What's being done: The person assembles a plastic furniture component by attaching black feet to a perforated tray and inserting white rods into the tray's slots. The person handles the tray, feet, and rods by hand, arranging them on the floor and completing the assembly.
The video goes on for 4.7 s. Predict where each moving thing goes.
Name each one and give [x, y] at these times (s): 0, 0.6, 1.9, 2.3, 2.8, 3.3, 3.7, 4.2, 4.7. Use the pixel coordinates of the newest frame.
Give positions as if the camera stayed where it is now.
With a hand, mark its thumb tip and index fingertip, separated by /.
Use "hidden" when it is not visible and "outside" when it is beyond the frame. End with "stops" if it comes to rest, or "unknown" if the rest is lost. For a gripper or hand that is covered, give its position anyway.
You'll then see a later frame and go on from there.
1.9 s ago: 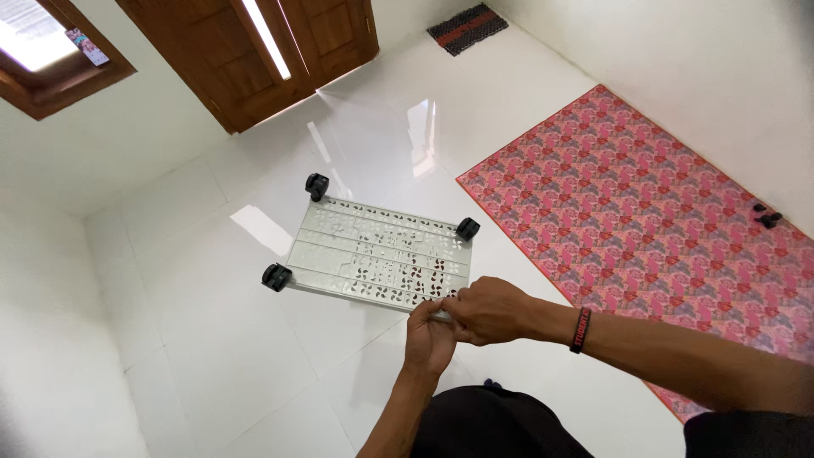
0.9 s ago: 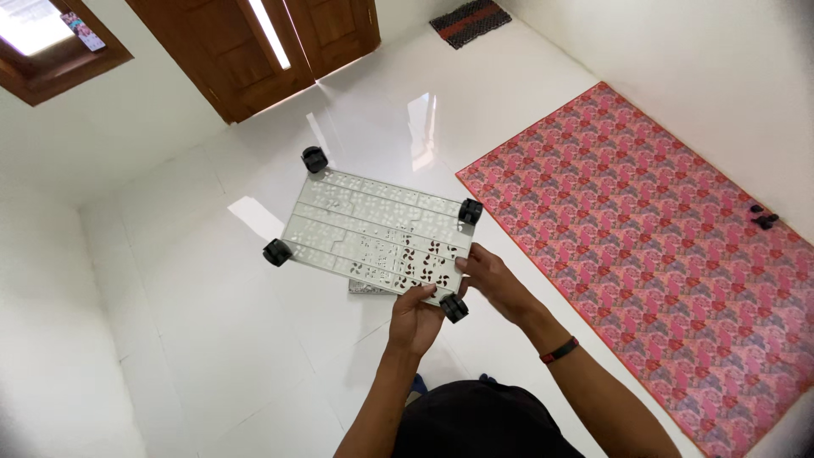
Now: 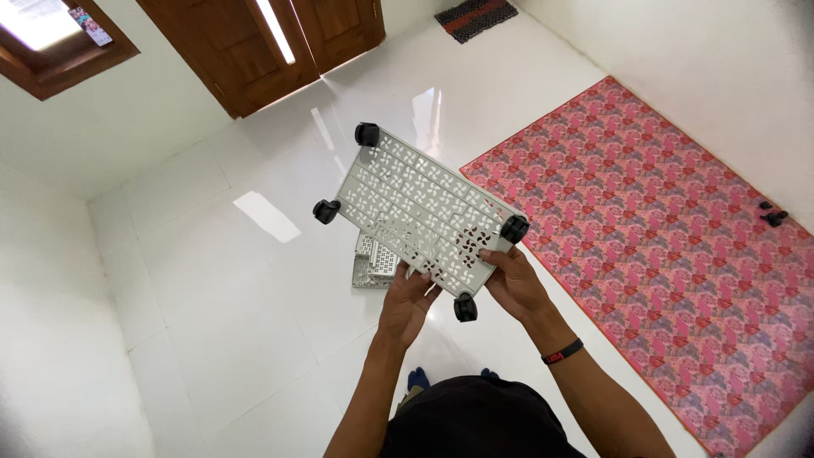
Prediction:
perforated plastic tray: [422, 214] [432, 215] [413, 236] [422, 234] [427, 234] [442, 238] [452, 240] [451, 254] [455, 265]
black caster wheel: [326, 211] [346, 216] hidden hidden [457, 302] stops
black caster wheel: [514, 229] [506, 243] [472, 314] [486, 309] [496, 304] [504, 308] [525, 275] [531, 247] [518, 235]
black caster wheel: [466, 307] [471, 301] hidden hidden hidden hidden [519, 292] [510, 311] [524, 304]
left hand: [427, 277]/[418, 250] [416, 257]/[410, 239] [384, 233]/[397, 220] [403, 252]/[402, 230] [413, 255]/[414, 238] [415, 249]/[423, 234] [427, 267]/[428, 252] [368, 259]/[373, 253] [386, 265]/[401, 263]
right hand: [485, 250]/[478, 238] [484, 257]/[480, 249] [481, 286]/[457, 275] [499, 267]/[469, 263] [510, 260]/[494, 238] [522, 274]/[507, 265] [522, 272]/[517, 252] [521, 266]/[515, 255] [523, 262]/[513, 248]

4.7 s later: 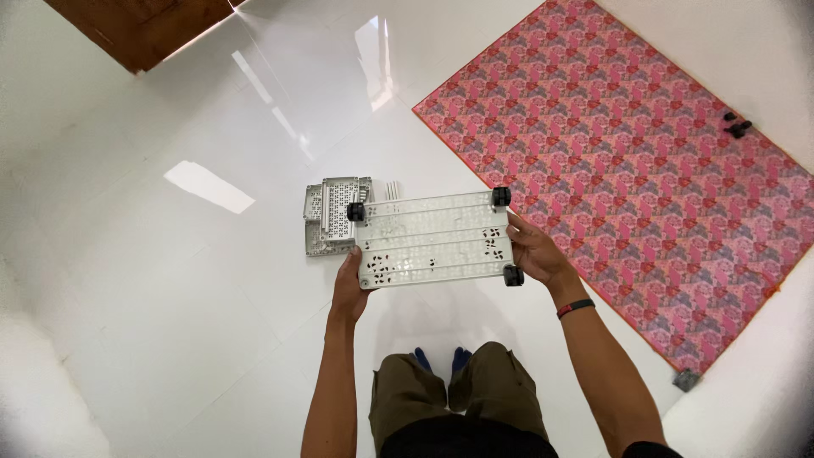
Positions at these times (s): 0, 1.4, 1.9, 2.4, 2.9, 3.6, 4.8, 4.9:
perforated plastic tray: [432, 239] [417, 222] [404, 198] [411, 192] [420, 183] [426, 186] [433, 240] [437, 241]
black caster wheel: [438, 283] [438, 283] [432, 251] [432, 221] [406, 185] hidden hidden hidden
black caster wheel: [501, 197] [447, 177] [425, 153] [428, 146] [435, 132] [442, 132] [441, 171] [446, 173]
black caster wheel: [513, 275] [474, 217] [456, 184] [459, 177] [469, 163] [473, 167] [469, 203] [474, 205]
left hand: [354, 249]/[371, 241] [387, 248]/[392, 237] [386, 228]/[383, 215] [394, 226]/[394, 211] [405, 222]/[404, 214] [418, 227]/[420, 221] [453, 266]/[455, 255] [453, 267]/[453, 256]
right hand: [509, 228]/[496, 211] [468, 237]/[461, 236] [429, 277]/[435, 265] [435, 249]/[438, 246] [415, 223]/[417, 215] [425, 244]/[428, 236] [457, 290]/[468, 295] [459, 291]/[468, 296]

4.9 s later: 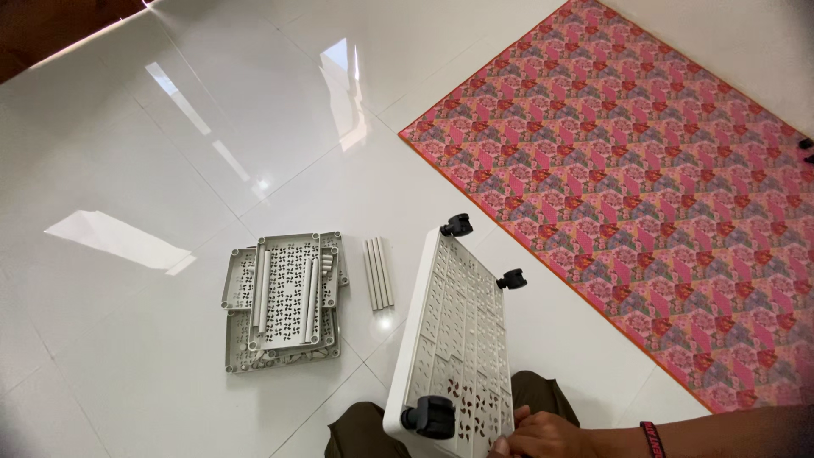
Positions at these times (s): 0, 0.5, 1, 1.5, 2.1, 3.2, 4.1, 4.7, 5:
perforated plastic tray: [454, 343] [427, 326] [419, 293] [472, 308] [457, 299] [438, 317] [427, 280] stops
black caster wheel: hidden hidden [461, 349] [433, 358] [405, 367] stops
black caster wheel: [458, 225] [404, 201] [397, 138] [479, 167] hidden [458, 262] [458, 262] [455, 261] [468, 264]
black caster wheel: [513, 279] [473, 249] [479, 211] [441, 221] [413, 228] hidden [436, 229] [439, 226] [448, 230]
left hand: [494, 402]/[483, 369] [471, 390]/[452, 353] [437, 343]/[435, 315] [426, 374]/[452, 332] [431, 391]/[409, 325] [446, 354]/[417, 321] [416, 328]/[392, 297] [403, 333]/[391, 305] [410, 324]/[397, 307]
right hand: [506, 443]/[524, 451] [485, 416]/[488, 404] [483, 314]/[476, 301] [528, 233]/[457, 244] [484, 265]/[467, 264] [444, 302]/[439, 288] [439, 284]/[440, 281] [461, 273]/[454, 255] [460, 268]/[467, 266]

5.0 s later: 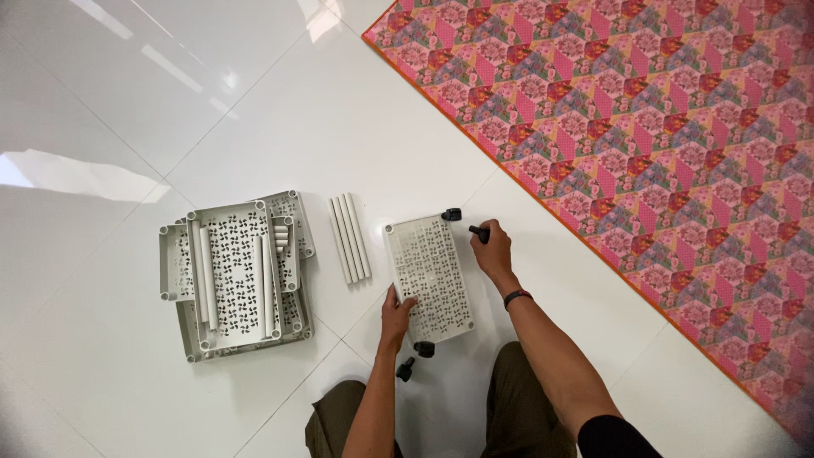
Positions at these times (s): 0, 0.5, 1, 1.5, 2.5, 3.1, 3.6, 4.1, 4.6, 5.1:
perforated plastic tray: [429, 279] [441, 274] [447, 278] [449, 272] [448, 273] [437, 276] [437, 276] [435, 252] [434, 242] [437, 231]
black caster wheel: [406, 369] [406, 369] [406, 369] [406, 369] [406, 369] [419, 353] [484, 337] [476, 307] hidden hidden
black caster wheel: [481, 233] [438, 243] hidden hidden [417, 228] [392, 178] stops
black caster wheel: [452, 214] [466, 205] stops
left hand: [414, 301]/[399, 277] [432, 293]/[416, 281] [440, 266]/[403, 241] [441, 268]/[410, 244] [424, 275]/[403, 253] [430, 337]/[421, 332] [453, 314]/[450, 304] [435, 301]/[428, 290] [435, 299]/[429, 289] [448, 291]/[443, 255]
right hand: [472, 234]/[480, 229] [432, 233]/[432, 235] [409, 237]/[411, 225] [412, 245]/[416, 235] [397, 220]/[423, 219] [441, 324]/[441, 324] [463, 314]/[465, 305] [465, 300]/[470, 289] [452, 294]/[458, 284] [450, 292]/[458, 281]

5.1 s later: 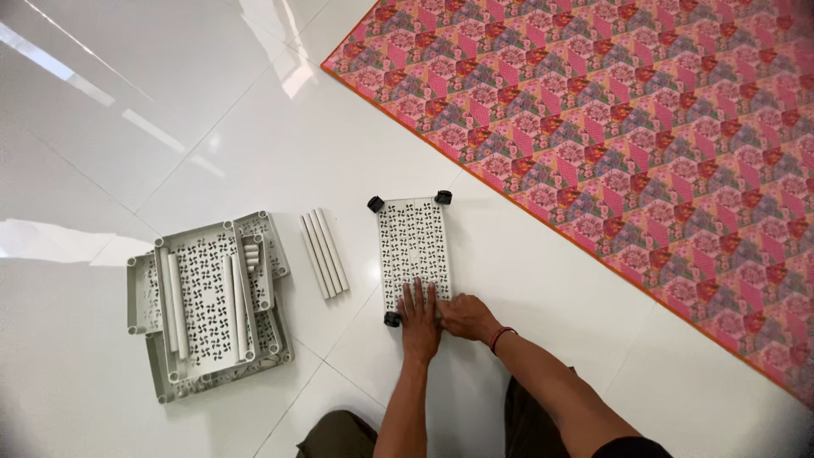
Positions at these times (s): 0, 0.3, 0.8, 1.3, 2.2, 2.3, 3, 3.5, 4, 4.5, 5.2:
perforated plastic tray: [415, 257] [413, 251] [418, 257] [412, 268] [418, 284] [418, 288] [436, 328] [431, 329] [423, 320] [430, 315] [426, 304]
black caster wheel: hidden hidden hidden [446, 320] [443, 338] [442, 343] [433, 383] [403, 389] stops
black caster wheel: [375, 204] [375, 204] [375, 204] [373, 206] [374, 223] [373, 228] hidden hidden hidden [401, 261] [372, 259]
black caster wheel: [443, 197] [443, 197] [443, 197] [442, 211] [409, 221] [403, 227] [363, 309] [360, 303] [359, 286] [392, 278] [431, 247]
left hand: [439, 321]/[429, 284] [437, 318]/[428, 284] [440, 315]/[429, 284] [399, 291]/[375, 271] [413, 287]/[393, 282] [413, 285]/[395, 278] [412, 305]/[417, 303] [387, 312]/[398, 300] [399, 299]/[401, 289] [444, 303]/[417, 285] [395, 307]/[389, 296]
right hand: [442, 322]/[448, 309] [440, 322]/[447, 311] [443, 312]/[453, 314] [435, 281]/[452, 271] [433, 299]/[442, 282] [432, 302]/[441, 284] [408, 352]/[419, 329] [462, 296]/[477, 274] [441, 315]/[448, 289] [426, 355]/[435, 311] [452, 320]/[449, 285]

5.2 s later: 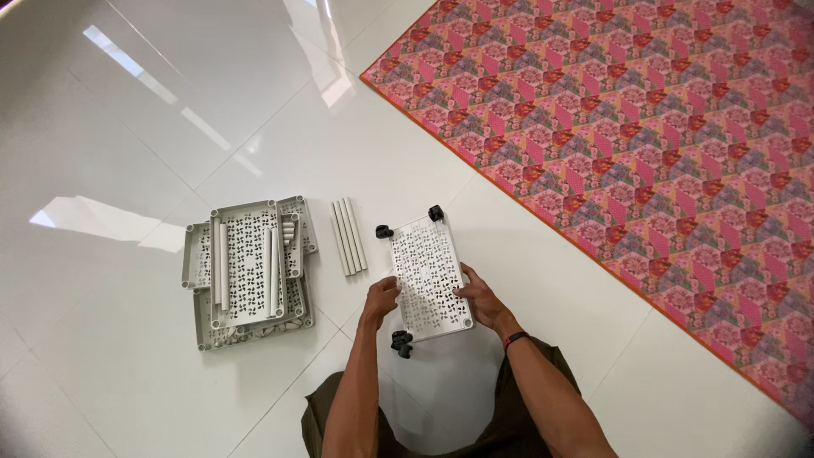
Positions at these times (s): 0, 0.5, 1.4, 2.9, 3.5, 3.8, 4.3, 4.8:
perforated plastic tray: [429, 277] [424, 267] [414, 268] [417, 256] [415, 255] [413, 257] [419, 258] [420, 258]
black caster wheel: [404, 351] [404, 351] [410, 353] hidden [453, 298] hidden hidden hidden
black caster wheel: [383, 232] [378, 220] [376, 211] stops
left hand: [401, 285]/[395, 277] [395, 279]/[388, 272] [419, 343]/[415, 345] [436, 331]/[431, 298] [438, 330]/[430, 298] [437, 324]/[427, 297] [437, 323]/[436, 286] [447, 324]/[437, 290]
right hand: [451, 289]/[450, 262] [443, 275]/[450, 258] [440, 322]/[438, 321] [454, 310]/[453, 298] [449, 307]/[455, 298] [449, 312]/[445, 297] [460, 312]/[463, 301] [461, 319]/[466, 308]

